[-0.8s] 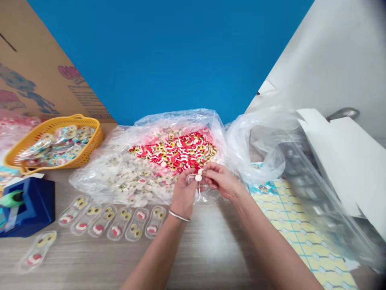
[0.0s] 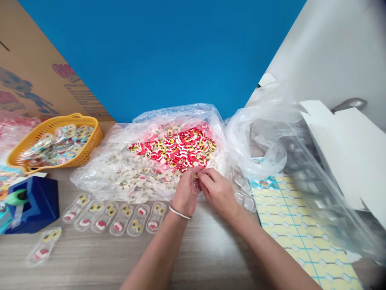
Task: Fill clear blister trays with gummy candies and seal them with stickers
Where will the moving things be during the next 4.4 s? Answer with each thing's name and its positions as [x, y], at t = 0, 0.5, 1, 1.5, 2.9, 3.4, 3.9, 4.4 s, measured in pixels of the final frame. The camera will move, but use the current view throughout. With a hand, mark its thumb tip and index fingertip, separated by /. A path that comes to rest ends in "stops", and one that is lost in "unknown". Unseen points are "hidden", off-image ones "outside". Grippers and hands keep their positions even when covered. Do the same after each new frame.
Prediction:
clear blister tray: [196, 181] [202, 192] [217, 213] [236, 241] [236, 209] [234, 201] [251, 212] [262, 274]
clear plastic blister lid: hidden hidden hidden hidden hidden [254, 133] [271, 187] [239, 239]
yellow eyeball gummy: [196, 175] [204, 178] [212, 198] [226, 219] [229, 195] [227, 193] [244, 198] hidden
red and white mouth gummy: hidden hidden hidden hidden [225, 215] [222, 211] [235, 215] hidden
left hand: [196, 170]/[202, 169] [204, 180]/[204, 174] [213, 198]/[214, 191] [229, 219]/[222, 207] [224, 191]/[227, 187] [220, 190]/[225, 186] [228, 191]/[236, 190] [250, 243]/[249, 222]
right hand: [201, 180]/[196, 178] [208, 183]/[202, 177] [219, 205]/[214, 201] [240, 224]/[234, 212] [238, 200]/[231, 203] [256, 143]/[252, 141] [281, 181]/[274, 182] [245, 219]/[237, 219]

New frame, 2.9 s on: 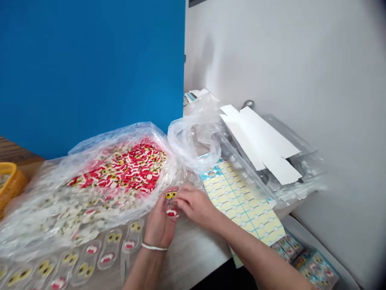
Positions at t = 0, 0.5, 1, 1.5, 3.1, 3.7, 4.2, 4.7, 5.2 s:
clear blister tray: [172, 204] [172, 202] [182, 201] [178, 232] hidden hidden outside stops
clear blister tray: hidden [206, 209] [206, 209] hidden [207, 220] [177, 220] [151, 215] [143, 208] [140, 192]
clear plastic blister lid: hidden [195, 138] [198, 176] [179, 228] hidden hidden hidden hidden hidden
yellow eyeball gummy: [174, 195] [175, 194] [185, 193] hidden hidden hidden hidden hidden hidden
red and white mouth gummy: [172, 213] [171, 211] [180, 210] hidden hidden hidden hidden hidden hidden
left hand: [169, 193]/[172, 188] [168, 194]/[173, 189] [170, 191]/[179, 189] [184, 226]/[184, 210] [133, 262]/[132, 248] [172, 219]/[176, 211] [150, 206]/[155, 203] [143, 196]/[148, 196] [128, 182]/[142, 182]
right hand: [179, 196]/[176, 200] [199, 145]/[196, 144] [201, 169]/[201, 171] [183, 210]/[178, 212] [212, 227]/[211, 221] [173, 249]/[165, 249] [159, 169]/[155, 171] [154, 171]/[151, 173] [145, 183]/[147, 186]

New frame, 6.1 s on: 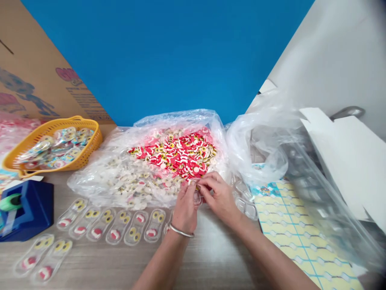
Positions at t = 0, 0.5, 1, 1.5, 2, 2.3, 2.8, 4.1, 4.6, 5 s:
clear blister tray: [197, 193] [195, 190] [207, 198] [224, 197] [235, 204] [243, 231] [234, 266] [65, 275] [72, 264] [72, 264]
clear blister tray: hidden hidden hidden hidden hidden hidden hidden hidden [247, 237] [246, 218]
clear plastic blister lid: hidden hidden hidden [253, 143] [280, 171] [258, 215] [232, 248] [75, 266] hidden hidden
yellow eyeball gummy: [196, 186] [195, 183] [204, 189] [216, 187] [227, 193] [236, 215] [228, 244] hidden hidden hidden
yellow eyeball gummy: hidden hidden [209, 190] [221, 191] [232, 196] [242, 220] [234, 251] hidden hidden hidden
red and white mouth gummy: hidden hidden [207, 204] [222, 206] [234, 213] [239, 241] [229, 280] hidden hidden [65, 276]
left hand: [199, 188]/[198, 181] [189, 178]/[196, 178] [206, 186]/[212, 187] [217, 189]/[222, 185] [226, 190]/[232, 191] [232, 204]/[246, 212] [238, 258]/[240, 245] [76, 276]/[73, 262] unknown
right hand: [202, 185]/[197, 186] [206, 165]/[204, 165] [208, 207]/[207, 211] [259, 155]/[254, 152] [286, 170]/[283, 173] [265, 217]/[262, 215] [238, 239]/[234, 239] outside [249, 244]/[243, 237] [254, 231]/[251, 231]

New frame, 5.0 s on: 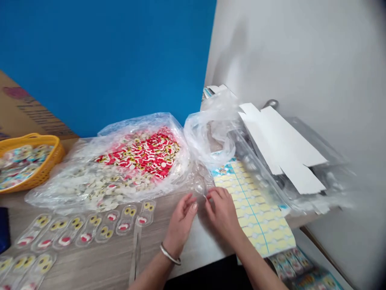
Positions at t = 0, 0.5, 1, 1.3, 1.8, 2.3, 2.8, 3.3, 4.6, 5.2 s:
clear blister tray: [201, 193] [158, 195] [153, 185] [157, 182] [163, 175] [164, 175] [166, 178] [164, 180] [159, 174] [159, 175]
clear blister tray: hidden hidden hidden hidden hidden hidden [168, 181] [207, 186] hidden hidden
left hand: [195, 205]/[193, 196] [151, 183]/[161, 179] [148, 177]/[158, 173] [151, 175]/[160, 170] [158, 170]/[161, 166] [159, 168]/[160, 166] [163, 170]/[166, 165] [160, 169]/[165, 166] [162, 166]/[162, 166] [157, 167]/[160, 166]
right hand: [207, 201]/[205, 201] [173, 173]/[169, 173] [173, 161]/[170, 161] [169, 163]/[168, 163] [171, 161]/[169, 162] [172, 165]/[169, 164] [169, 182]/[173, 186] [208, 183]/[211, 187] [171, 146]/[168, 148] [170, 152]/[170, 152]

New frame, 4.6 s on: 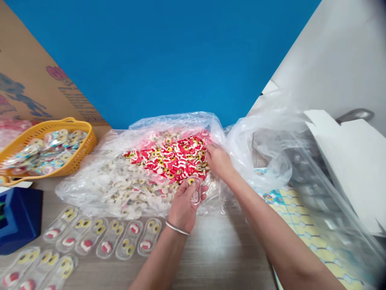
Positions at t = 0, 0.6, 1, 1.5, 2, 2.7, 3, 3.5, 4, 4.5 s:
clear blister tray: [194, 191] [194, 192] [193, 196] [187, 192] [193, 196] [218, 208] [226, 212] [226, 217] [251, 237] [262, 281]
clear plastic blister lid: hidden hidden hidden hidden hidden hidden [256, 148] [256, 145] [298, 217] [264, 279]
yellow eyeball gummy: [192, 182] [192, 182] [189, 185] [184, 183] [191, 186] [216, 197] [223, 201] [225, 206] [250, 224] hidden
yellow eyeball gummy: hidden [206, 155] [194, 186] [188, 184] [196, 187] [222, 199] [230, 204] [231, 209] [257, 230] hidden
red and white mouth gummy: hidden hidden hidden [196, 168] [192, 201] [218, 218] [224, 222] [224, 225] [250, 246] hidden
left hand: [199, 181]/[197, 180] [193, 180]/[195, 179] [193, 183]/[193, 180] [184, 181]/[187, 178] [190, 185]/[194, 184] [216, 197]/[222, 193] [224, 201]/[228, 196] [224, 207]/[229, 202] [244, 219]/[254, 222] [272, 281]/[264, 250]
right hand: [207, 153]/[203, 154] [209, 163]/[208, 162] [198, 187]/[195, 189] [197, 170]/[195, 170] [199, 201]/[194, 206] [268, 169]/[262, 166] [257, 164]/[251, 163] [256, 153]/[253, 153] [307, 221]/[298, 214] [261, 254]/[252, 243]

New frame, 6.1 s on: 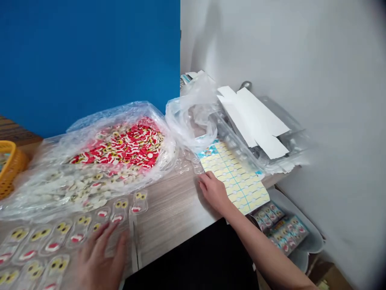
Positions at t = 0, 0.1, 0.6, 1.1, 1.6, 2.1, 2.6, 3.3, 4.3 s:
clear blister tray: [198, 172] [197, 168] [165, 187] [154, 189] [154, 189] [134, 172] [139, 164] [141, 161] [138, 163]
clear blister tray: hidden hidden hidden [158, 191] [183, 172] hidden hidden hidden hidden
yellow eyeball gummy: hidden hidden hidden hidden hidden hidden hidden [143, 147] [139, 159]
left hand: [128, 235]/[118, 223] [155, 216]/[150, 206] [163, 182]/[168, 178] [157, 184]/[157, 177] [154, 181]/[157, 177] [130, 166]/[135, 163] [134, 157]/[139, 156] [134, 156]/[141, 153] [137, 159]/[140, 158]
right hand: [201, 181]/[198, 180] [202, 176]/[198, 176] [171, 201]/[167, 203] [160, 200]/[160, 201] [181, 180]/[183, 183] [159, 150]/[154, 151] [154, 136]/[152, 138] [146, 146]/[143, 147] [145, 161]/[144, 162]

